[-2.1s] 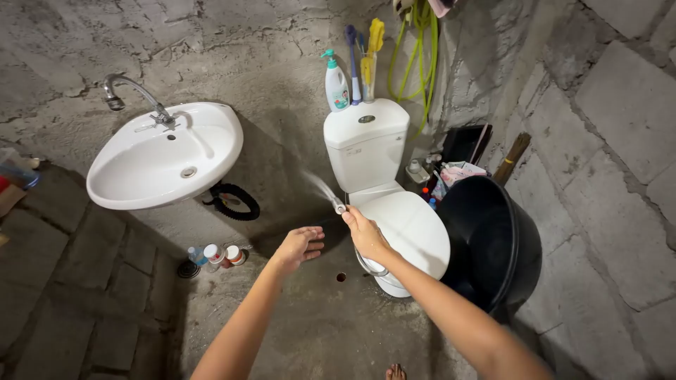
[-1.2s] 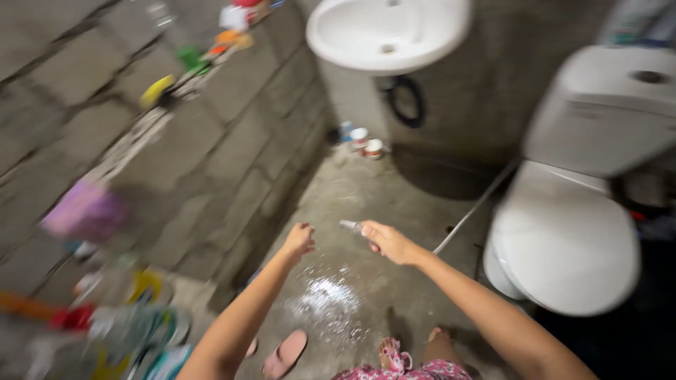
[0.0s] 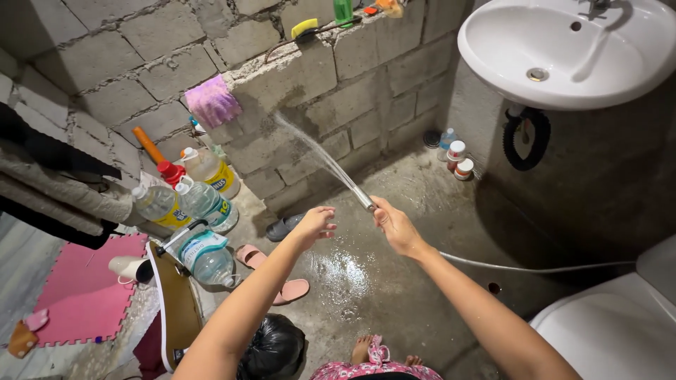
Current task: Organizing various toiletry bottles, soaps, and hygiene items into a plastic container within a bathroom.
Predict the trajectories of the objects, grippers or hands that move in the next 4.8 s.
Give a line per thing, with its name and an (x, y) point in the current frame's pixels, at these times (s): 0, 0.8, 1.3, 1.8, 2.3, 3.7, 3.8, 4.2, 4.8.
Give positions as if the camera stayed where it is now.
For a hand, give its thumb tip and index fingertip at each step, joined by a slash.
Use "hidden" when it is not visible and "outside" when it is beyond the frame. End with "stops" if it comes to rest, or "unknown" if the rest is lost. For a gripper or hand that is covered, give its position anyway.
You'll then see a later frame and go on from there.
chrome bidet sprayer: (368, 203) (378, 187) (399, 168) (408, 164) (400, 162) (327, 205) (331, 224) (340, 233) (419, 265)
left hand: (331, 214)/(335, 211) (337, 196)/(341, 195) (343, 200)/(347, 198) (337, 190)/(342, 189) (345, 187)/(350, 187) (295, 205)/(300, 204) (298, 207)/(303, 206) (315, 220)/(319, 220) (395, 226)/(399, 226)
right hand: (376, 210)/(366, 197) (388, 200)/(385, 188) (408, 180)/(403, 170) (416, 178)/(414, 167) (410, 178)/(402, 166) (337, 212)/(334, 200) (341, 231)/(336, 221) (351, 239)/(347, 229) (427, 271)/(425, 267)

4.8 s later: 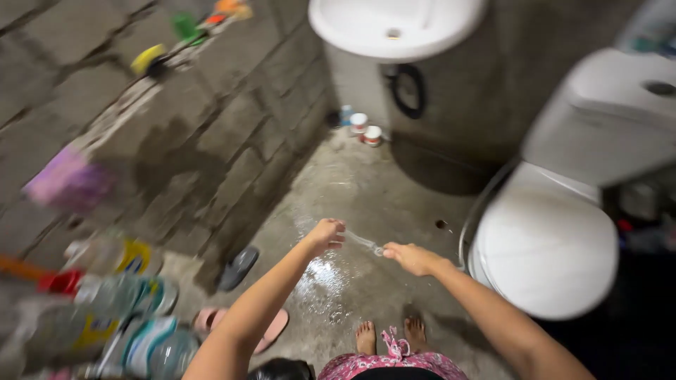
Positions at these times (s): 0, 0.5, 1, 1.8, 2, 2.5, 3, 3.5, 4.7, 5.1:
chrome bidet sprayer: (377, 250) (480, 191) (526, 31) (435, 71) (426, 77) (390, 86) (383, 94) hidden hidden hidden
left hand: (341, 226)/(345, 223) (409, 191)/(413, 193) (441, 84)/(445, 87) (423, 97)/(420, 96) (406, 102)/(404, 98) (379, 102)/(380, 102) (382, 99)/(383, 100) (372, 113)/(366, 109) (267, 238)/(272, 237) (201, 305)/(209, 298)
right hand: (386, 252)/(383, 248) (483, 194)/(469, 198) (513, 33)/(514, 38) (432, 72)/(430, 77) (422, 78)/(423, 86) (386, 88)/(387, 96) (378, 95)/(380, 101) (378, 94)/(381, 98) (275, 198)/(271, 198) (199, 276)/(201, 267)

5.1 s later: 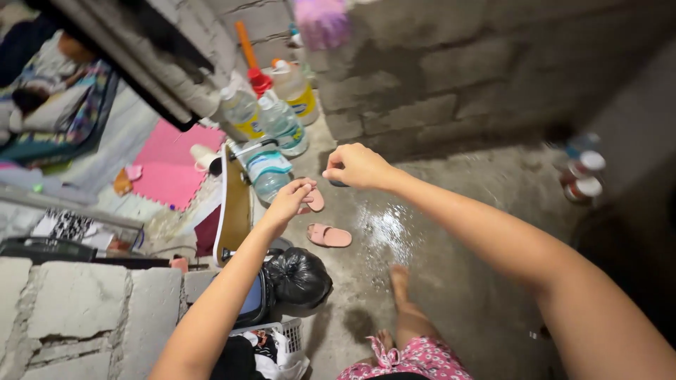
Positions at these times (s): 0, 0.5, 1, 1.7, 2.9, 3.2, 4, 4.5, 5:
left hand: (309, 186)/(316, 186) (265, 180)/(271, 176) (222, 155)/(229, 151) (209, 103)/(218, 102) (315, 35)/(324, 38) (323, 7)/(331, 12) outside/(344, 2) (332, 39)/(333, 43) (308, 82)/(307, 83)
right hand: (328, 176)/(333, 170) (256, 143)/(258, 139) (222, 109)/(223, 107) (215, 75)/(221, 74) (339, 24)/(346, 26) (373, 25)/(379, 27) outside (347, 30)/(342, 34) (322, 57)/(317, 60)

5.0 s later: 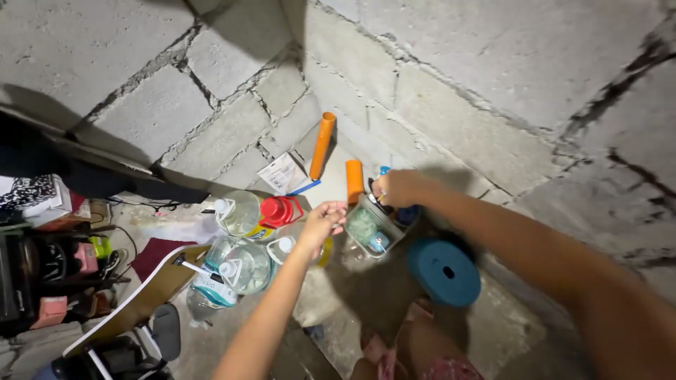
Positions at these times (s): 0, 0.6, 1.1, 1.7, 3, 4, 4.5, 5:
black conditioner tube: hidden (378, 191) (386, 202) (377, 204) hidden (394, 163) stops
left hand: (342, 211)/(345, 205) (347, 206)/(349, 201) (364, 203)/(364, 196) (365, 201)/(362, 190) (371, 216)/(361, 203) (369, 204)/(369, 201) (352, 210)/(351, 203) (341, 225)/(341, 218)
right hand: (385, 202)/(378, 195) (373, 175)/(361, 167) (370, 175)/(370, 177) (374, 193)/(373, 185) (379, 204)/(377, 203) (390, 205)/(397, 201) (370, 207)/(369, 207) (351, 216)/(351, 208)

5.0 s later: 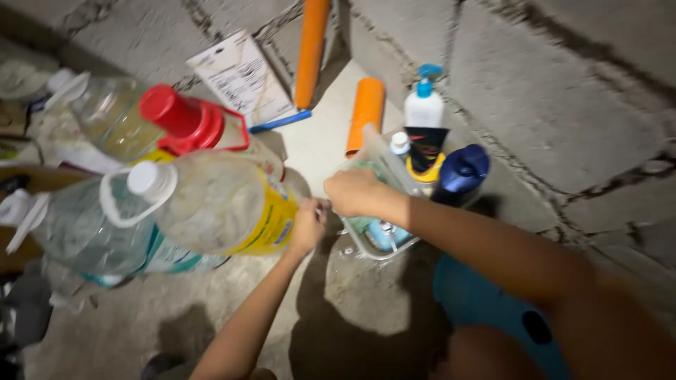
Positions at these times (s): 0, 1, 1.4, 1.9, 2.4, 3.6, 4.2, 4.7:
left hand: (321, 212)/(322, 202) (353, 237)/(352, 230) (338, 224)/(334, 216) (353, 244)/(353, 239) (360, 241)/(361, 238) (337, 218)/(337, 214) (355, 235)/(353, 218) (355, 229)/(353, 223)
right hand: (336, 208)/(339, 195) (344, 206)/(345, 202) stops

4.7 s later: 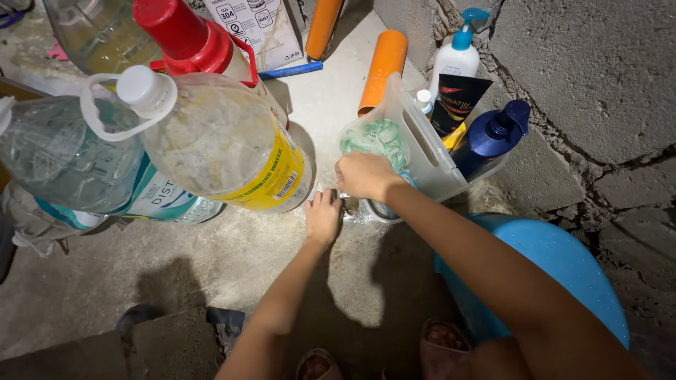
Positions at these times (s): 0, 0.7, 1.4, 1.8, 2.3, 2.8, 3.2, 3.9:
brown cardboard scrap: hidden (327, 193) (56, 222) hidden hidden hidden hidden outside
left hand: (343, 211)/(341, 205) (320, 199)/(324, 202) (51, 204)/(73, 210) unknown
right hand: (345, 183)/(345, 181) (342, 192)/(336, 179) (5, 262)/outside unknown

